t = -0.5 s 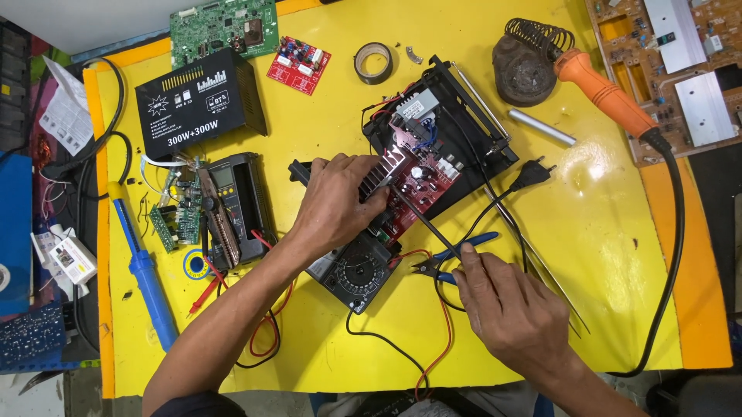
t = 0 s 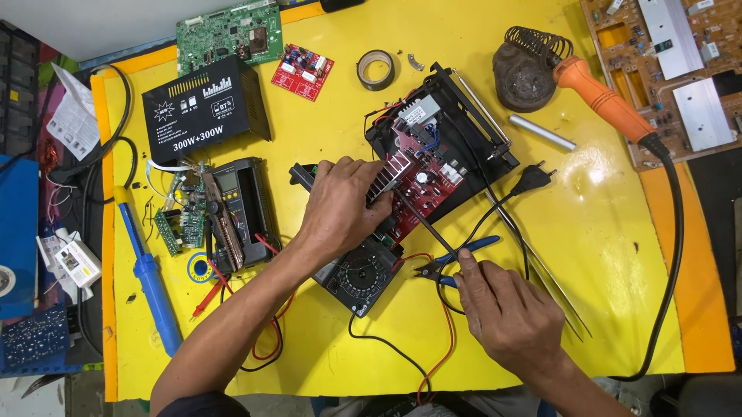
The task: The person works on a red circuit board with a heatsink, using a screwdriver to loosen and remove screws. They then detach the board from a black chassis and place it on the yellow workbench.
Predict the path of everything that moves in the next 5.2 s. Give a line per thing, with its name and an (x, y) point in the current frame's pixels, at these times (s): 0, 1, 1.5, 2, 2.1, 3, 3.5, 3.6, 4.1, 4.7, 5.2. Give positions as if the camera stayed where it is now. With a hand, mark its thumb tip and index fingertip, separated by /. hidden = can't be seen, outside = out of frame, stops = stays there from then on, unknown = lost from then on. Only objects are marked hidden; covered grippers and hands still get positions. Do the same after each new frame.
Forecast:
red-handled screwdriver: (448, 248) (451, 247) (449, 247) (451, 247) (456, 250) (559, 217) stops
red circuit board with heatsink and black front panel: (406, 196) (407, 194) (408, 194) (406, 190) (409, 194) (405, 197) (410, 201) (410, 201) (417, 199) (412, 193) (390, 155)
left hand: (388, 193)/(382, 160) (387, 192)/(382, 169) (389, 195)/(382, 166) (389, 192)/(383, 163) (390, 193)/(383, 163) (387, 192)/(384, 169) (382, 195)/(395, 172) (383, 195)/(396, 171) (377, 203)/(383, 157) (386, 245)/(382, 182) (362, 199)/(359, 157)
right hand: (456, 276)/(462, 253) (463, 278)/(466, 250) (469, 280)/(465, 257) (470, 279)/(466, 256) (478, 287)/(477, 260) (438, 250)/(448, 220) (425, 233)/(441, 213) (427, 231)/(442, 215) (429, 228)/(445, 216) (432, 213)/(445, 192) (425, 197)/(419, 183)

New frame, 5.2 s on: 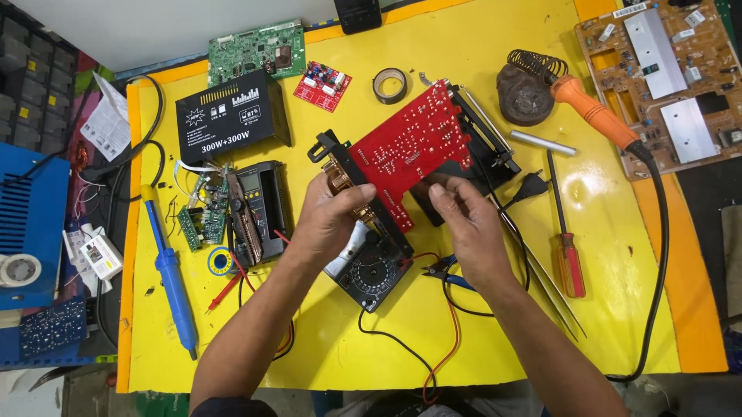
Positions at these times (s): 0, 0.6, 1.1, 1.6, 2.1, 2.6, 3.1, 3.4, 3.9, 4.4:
red circuit board with heatsink and black front panel: (403, 154) (422, 191) (431, 196) (441, 201) (443, 211) (445, 209) (443, 211) (439, 210) (429, 203) (429, 203)
left hand: (378, 190)/(376, 154) (405, 237)/(404, 198) (424, 253)/(403, 210) (377, 253)/(348, 212) (440, 223)/(436, 189) (441, 217)/(441, 202) (378, 217)/(363, 183) (256, 258)/(258, 240) (306, 271)/(302, 255) (337, 285)/(344, 269)
right hand: (434, 188)/(428, 179) (422, 207)/(428, 185) (435, 207)/(441, 188) (447, 207)/(456, 186) (449, 219)/(456, 202) (446, 218)/(456, 207) (450, 214)/(459, 206) (449, 211)/(468, 193) (464, 232)/(475, 220) (351, 340)/(360, 282)

